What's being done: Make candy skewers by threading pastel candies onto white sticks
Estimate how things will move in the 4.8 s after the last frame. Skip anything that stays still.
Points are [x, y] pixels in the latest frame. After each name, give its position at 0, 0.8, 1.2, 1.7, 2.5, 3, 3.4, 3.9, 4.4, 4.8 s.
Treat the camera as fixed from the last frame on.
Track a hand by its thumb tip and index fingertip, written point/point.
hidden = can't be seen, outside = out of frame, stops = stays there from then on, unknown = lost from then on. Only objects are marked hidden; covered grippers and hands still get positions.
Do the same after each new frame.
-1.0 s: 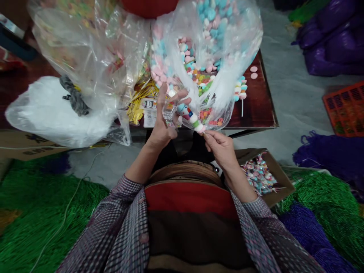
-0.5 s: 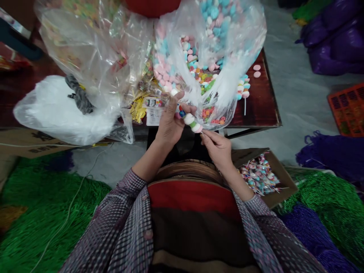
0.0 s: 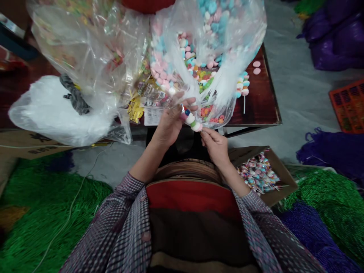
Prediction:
pastel candy skewer on white stick: [191, 119] [186, 120] [184, 120] [183, 119] [178, 114] [177, 116] [175, 115] [173, 113] [184, 103] [179, 107]
clear printed candy wrapper: [169, 103] [164, 103] [166, 102] [166, 106] [164, 106] [168, 109] [167, 109] [169, 109] [181, 98] [176, 104]
left hand: [181, 98]/[185, 95] [171, 97]/[181, 104] [184, 102]/[186, 115] [172, 94]/[176, 91] [189, 104]/[187, 105] [174, 95]/[176, 102] [182, 101]/[179, 107] [165, 94]/[170, 90] [183, 109]/[189, 112] [192, 121]/[188, 127]
right hand: [201, 132]/[196, 128] [199, 132]/[193, 135] [195, 135]/[191, 134] [197, 132]/[195, 129] [197, 132]/[191, 130] [196, 132]/[192, 131] [192, 131]/[190, 131] [191, 130]/[187, 129] [194, 124]/[190, 130] [195, 122]/[192, 130]

